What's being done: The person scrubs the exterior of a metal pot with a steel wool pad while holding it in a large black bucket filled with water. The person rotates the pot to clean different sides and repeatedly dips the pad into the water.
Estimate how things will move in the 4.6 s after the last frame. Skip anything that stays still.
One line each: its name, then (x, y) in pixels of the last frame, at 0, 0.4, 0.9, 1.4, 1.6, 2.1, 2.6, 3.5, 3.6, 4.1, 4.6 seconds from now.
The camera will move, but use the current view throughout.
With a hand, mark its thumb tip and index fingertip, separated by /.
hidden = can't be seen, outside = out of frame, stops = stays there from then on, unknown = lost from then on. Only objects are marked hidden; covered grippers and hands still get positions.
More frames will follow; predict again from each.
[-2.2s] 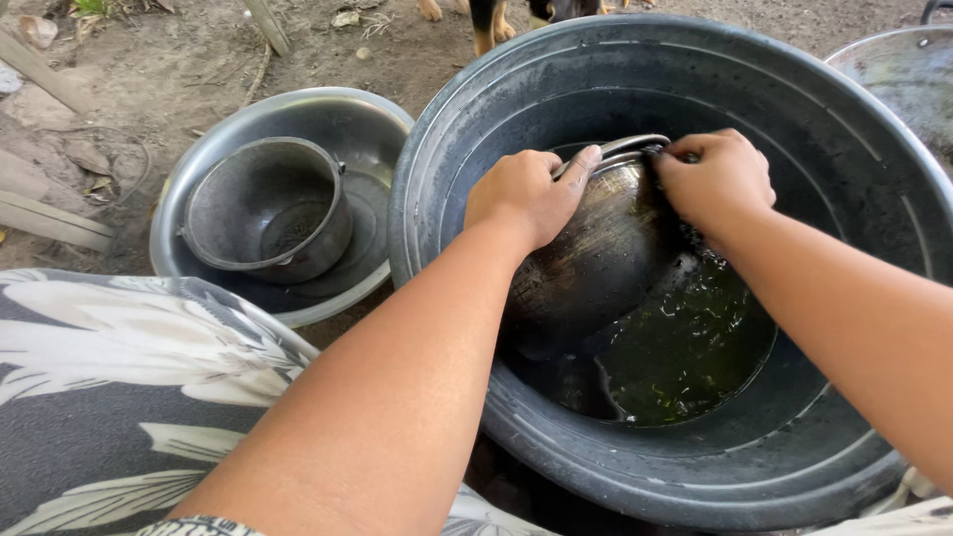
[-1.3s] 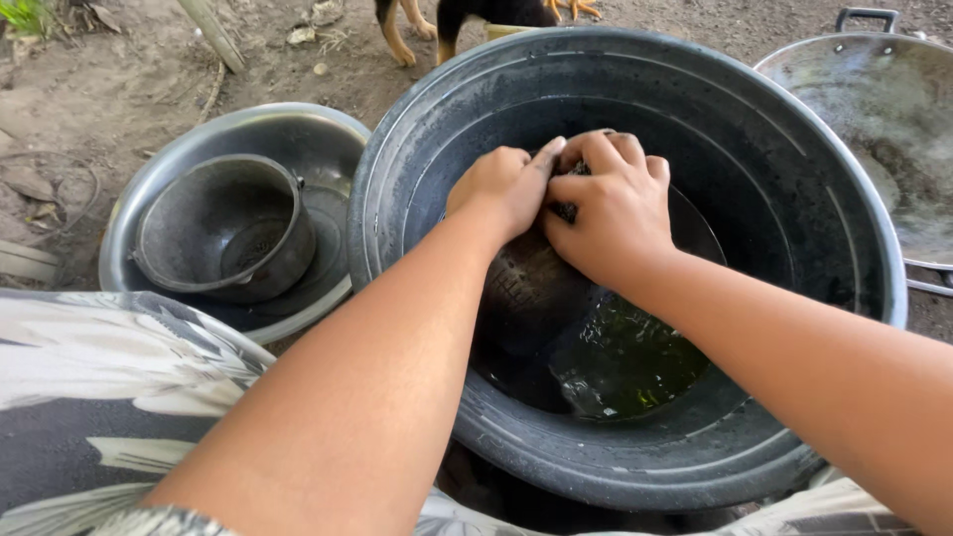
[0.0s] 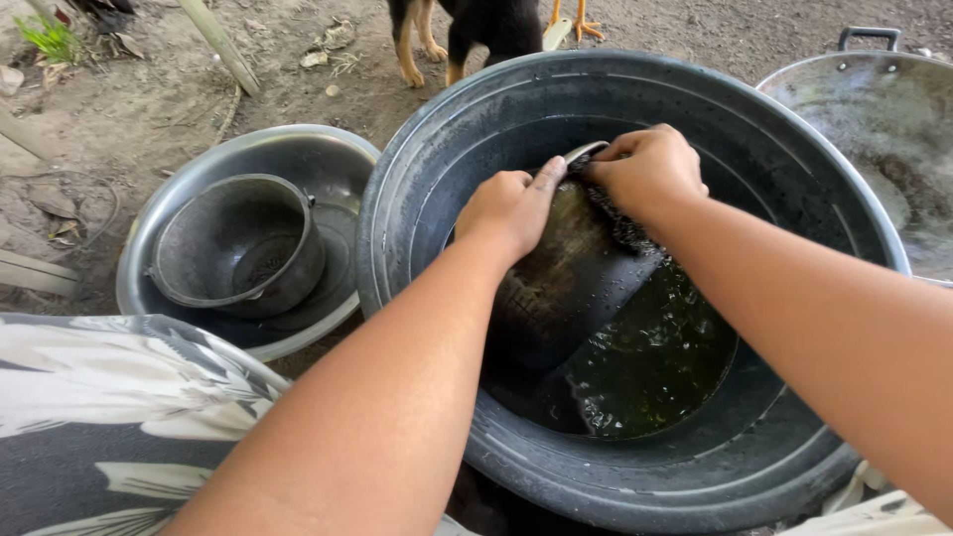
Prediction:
soot-blackened metal pot: (566, 262) (555, 262) (544, 252) (549, 240) (550, 246) (539, 245) (542, 245) (532, 241) (540, 238) (541, 237) (532, 237)
steel wool pad: (628, 226) (613, 236) (605, 196) (613, 199) (615, 200) (644, 224) (657, 232) (642, 235) (657, 229) (639, 231) (603, 234)
left hand: (561, 153)/(542, 197) (561, 161)/(540, 215) (547, 139)/(526, 186) (534, 136)/(519, 179) (529, 136)/(509, 175) (529, 140)/(503, 186) (512, 141)/(496, 183) (499, 140)/(487, 188) (507, 140)/(498, 190) (523, 140)/(506, 187) (500, 131)/(485, 173)
right hand: (587, 167)/(597, 162) (584, 194)/(591, 190) (579, 220)/(587, 207) (590, 178)/(594, 170) (597, 187)/(606, 179) (613, 182)/(622, 177) (617, 183)/(627, 178) (603, 173)/(612, 167) (617, 164)/(624, 163) (606, 175)/(616, 173) (582, 232)/(593, 224)

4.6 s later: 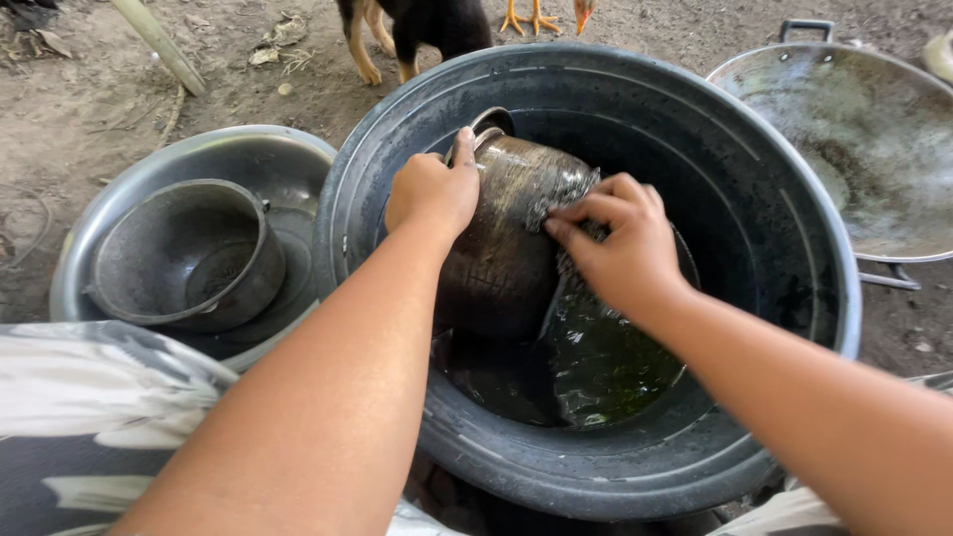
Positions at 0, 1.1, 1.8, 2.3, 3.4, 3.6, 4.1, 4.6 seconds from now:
soot-blackened metal pot: (503, 235) (495, 235) (498, 228) (512, 241) (519, 253) (522, 243) (512, 239) (500, 231)
steel wool pad: (573, 231) (596, 242) (586, 252) (605, 234) (584, 222) (575, 215) (575, 222) (567, 234)
left hand: (467, 129)/(454, 172) (445, 135)/(433, 176) (449, 130)/(440, 169) (478, 140)/(470, 188) (511, 146)/(492, 190) (504, 140)/(489, 182) (481, 134)/(469, 186) (463, 125)/(454, 174)
right hand: (552, 229)/(563, 221) (573, 174)/(575, 175) (568, 201)/(572, 197) (578, 187)/(589, 178) (568, 222)/(575, 214) (557, 210)/(569, 205) (566, 233)/(580, 227) (552, 230)/(566, 220)

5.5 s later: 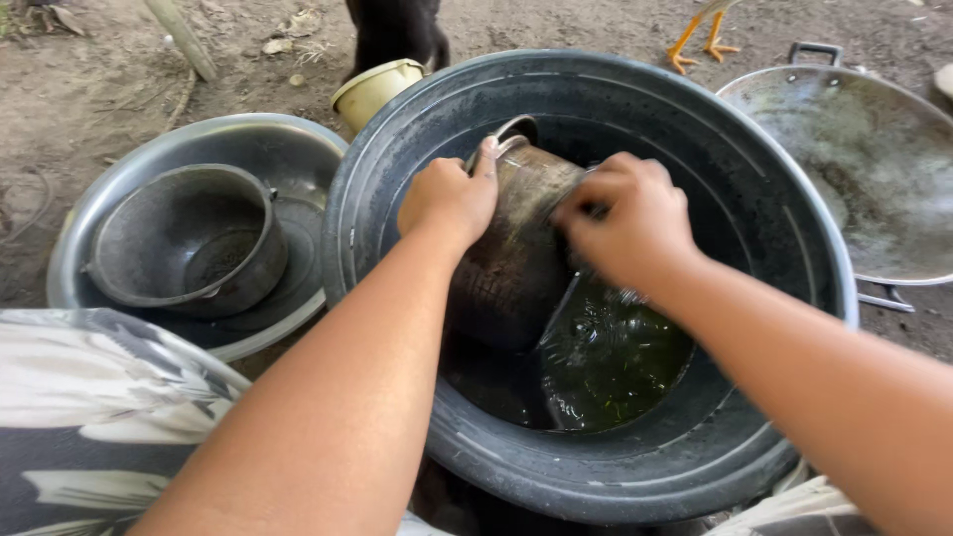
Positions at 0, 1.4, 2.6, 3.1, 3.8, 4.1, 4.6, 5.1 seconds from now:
soot-blackened metal pot: (511, 241) (500, 235) (525, 244) (523, 241) (522, 229) (533, 228) (537, 225) (522, 225)
steel wool pad: (584, 220) (618, 232) (639, 279) (589, 331) (617, 328) (619, 331) (578, 367) (654, 192)
left hand: (494, 137)/(474, 186) (452, 142)/(445, 187) (494, 150)/(471, 192) (489, 146)/(471, 192) (489, 134)/(472, 183) (488, 144)/(477, 195) (481, 161)/(471, 196) (459, 173)/(456, 213)
right hand: (562, 216)/(571, 207) (586, 167)/(595, 169) (632, 227)/(635, 225) (574, 389)/(578, 335) (604, 397)/(598, 333) (595, 404)/(598, 335) (573, 403)/(572, 375) (659, 195)/(662, 177)

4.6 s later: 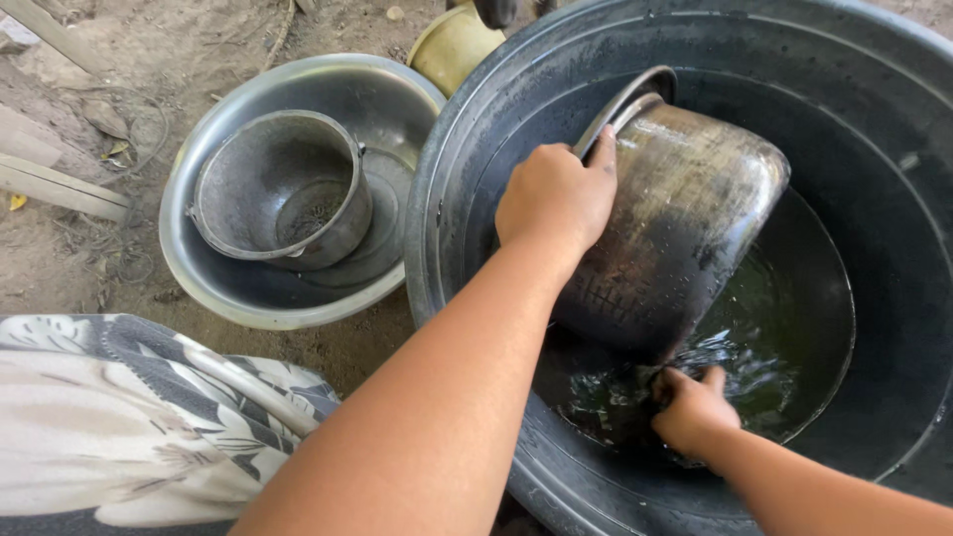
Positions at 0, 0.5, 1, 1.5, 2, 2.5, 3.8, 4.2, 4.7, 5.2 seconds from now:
soot-blackened metal pot: (670, 223) (646, 219) (641, 230) (647, 226) (659, 228) (652, 224) (676, 241) (666, 267) (634, 262) (657, 250)
steel wool pad: (673, 381) (848, 191) (762, 70) (869, 219) (726, 337) (657, 384) (742, 169) (766, 180) (837, 222) (748, 314)
left hand: (610, 133)/(584, 174) (574, 145)/(561, 193) (600, 158)/(569, 193) (636, 176)/(576, 201) (631, 171)/(592, 195) (625, 155)/(595, 186) (639, 223)/(600, 235) (665, 190)/(620, 214) (648, 154)/(593, 191) (692, 129)/(640, 173)
right hand: (660, 422)/(663, 389) (856, 197)/(865, 169) (890, 80)/(824, 27) (932, 205)/(908, 199) (720, 346)/(768, 325) (646, 430)/(670, 376) (714, 207)/(777, 121) (746, 198)/(804, 135) (850, 204)/(890, 182) (752, 313)/(794, 294)

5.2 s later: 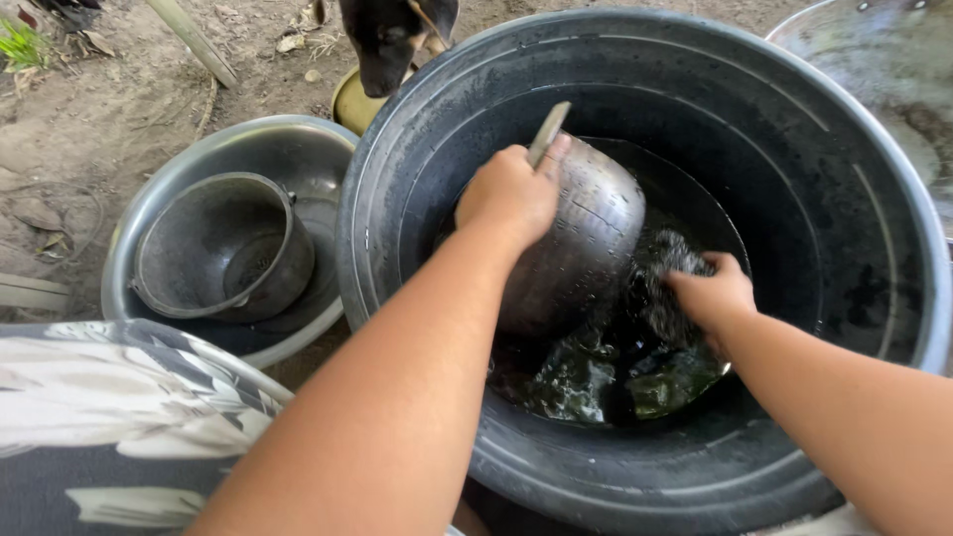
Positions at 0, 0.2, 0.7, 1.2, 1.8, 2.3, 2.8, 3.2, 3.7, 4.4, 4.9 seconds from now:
soot-blackened metal pot: (566, 235) (563, 237) (568, 236) (556, 252) (546, 254) (550, 255) (559, 240) (554, 249) (576, 233) (566, 244) (565, 246)
steel wool pad: (670, 283) (658, 328) (652, 340) (642, 139) (602, 186) (591, 189) (628, 197) (588, 183) (633, 182) (614, 196) (610, 192)
left hand: (565, 136)/(540, 177) (569, 140)/(548, 184) (581, 142)/(553, 183) (585, 130)/(547, 182) (579, 135)/(546, 176) (571, 132)/(549, 180) (563, 130)/(548, 173) (569, 132)/(557, 172) (571, 133)/(558, 173) (575, 129)/(558, 170) (586, 130)/(567, 170)
right hand: (671, 281)/(703, 259) (650, 345)/(667, 297) (651, 369)/(656, 340) (633, 157)/(668, 98) (584, 192)/(614, 149) (576, 207)/(594, 166) (616, 163)/(626, 145) (569, 182)/(567, 166) (602, 127)/(599, 125) (591, 142)/(600, 138) (594, 176)/(595, 162)

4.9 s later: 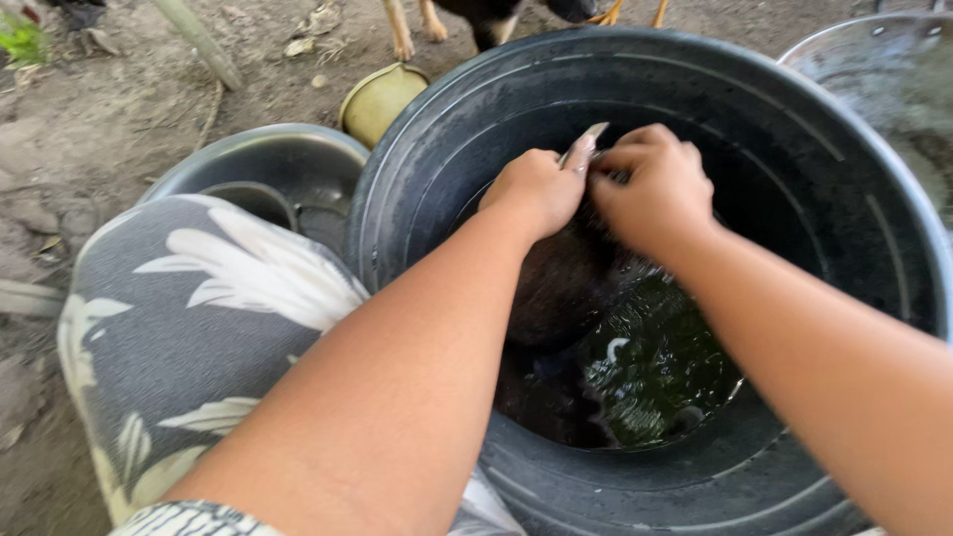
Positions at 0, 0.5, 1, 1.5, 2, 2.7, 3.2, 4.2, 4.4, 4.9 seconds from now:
soot-blackened metal pot: (563, 256) (576, 243) (562, 251) (558, 258) (576, 240) (556, 259) (565, 249) (555, 257) (556, 259) (572, 253)
steel wool pad: (610, 201) (637, 185) (610, 196) (597, 196) (640, 186) (612, 257) (643, 203) (601, 229) (601, 216) (623, 215)
left hand: (587, 137)/(566, 176) (579, 134)/(563, 174) (584, 132)/(565, 173) (580, 134)/(563, 173) (581, 131)/(562, 186) (579, 135)/(557, 175) (578, 136)/(557, 180) (578, 137)/(547, 174) (580, 132)/(548, 171) (583, 132)/(551, 182)
right hand: (594, 184)/(595, 169) (608, 133)/(611, 134) (593, 180)/(591, 166) (582, 180)/(581, 168) (611, 140)/(604, 137) (585, 191)/(584, 176) (608, 151)/(606, 144) (581, 210)/(578, 187) (583, 191)/(588, 177) (596, 153)/(601, 141)

